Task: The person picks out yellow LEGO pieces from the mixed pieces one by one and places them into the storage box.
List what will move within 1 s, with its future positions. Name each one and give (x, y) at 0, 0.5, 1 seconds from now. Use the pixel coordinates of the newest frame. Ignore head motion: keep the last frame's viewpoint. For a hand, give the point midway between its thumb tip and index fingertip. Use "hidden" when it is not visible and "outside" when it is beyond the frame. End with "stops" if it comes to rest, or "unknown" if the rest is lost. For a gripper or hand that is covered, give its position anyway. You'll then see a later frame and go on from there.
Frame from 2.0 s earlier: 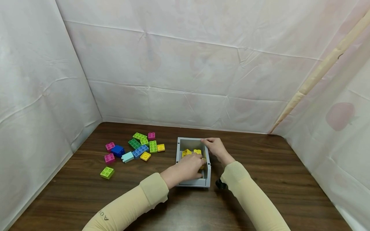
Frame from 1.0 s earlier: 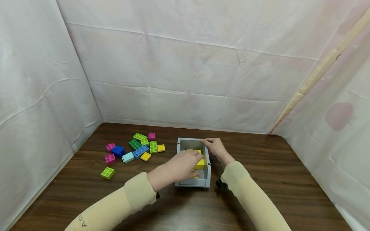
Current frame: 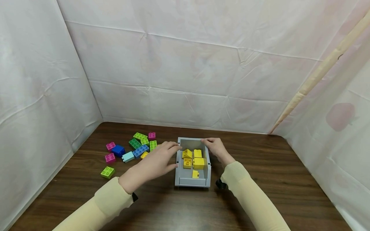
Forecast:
left hand: (179, 159) (164, 151) (151, 150)

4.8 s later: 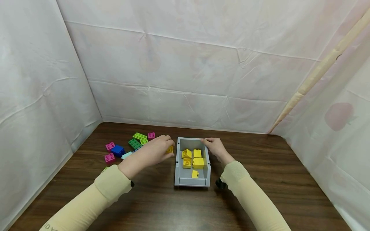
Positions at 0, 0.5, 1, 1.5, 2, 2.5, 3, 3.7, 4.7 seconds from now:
small square yellow LEGO brick: hidden (178, 151) (188, 156) (192, 163) (191, 168) (191, 171) hidden hidden hidden

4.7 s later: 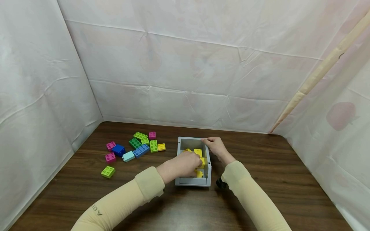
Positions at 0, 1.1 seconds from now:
left hand: (197, 173) (197, 162)

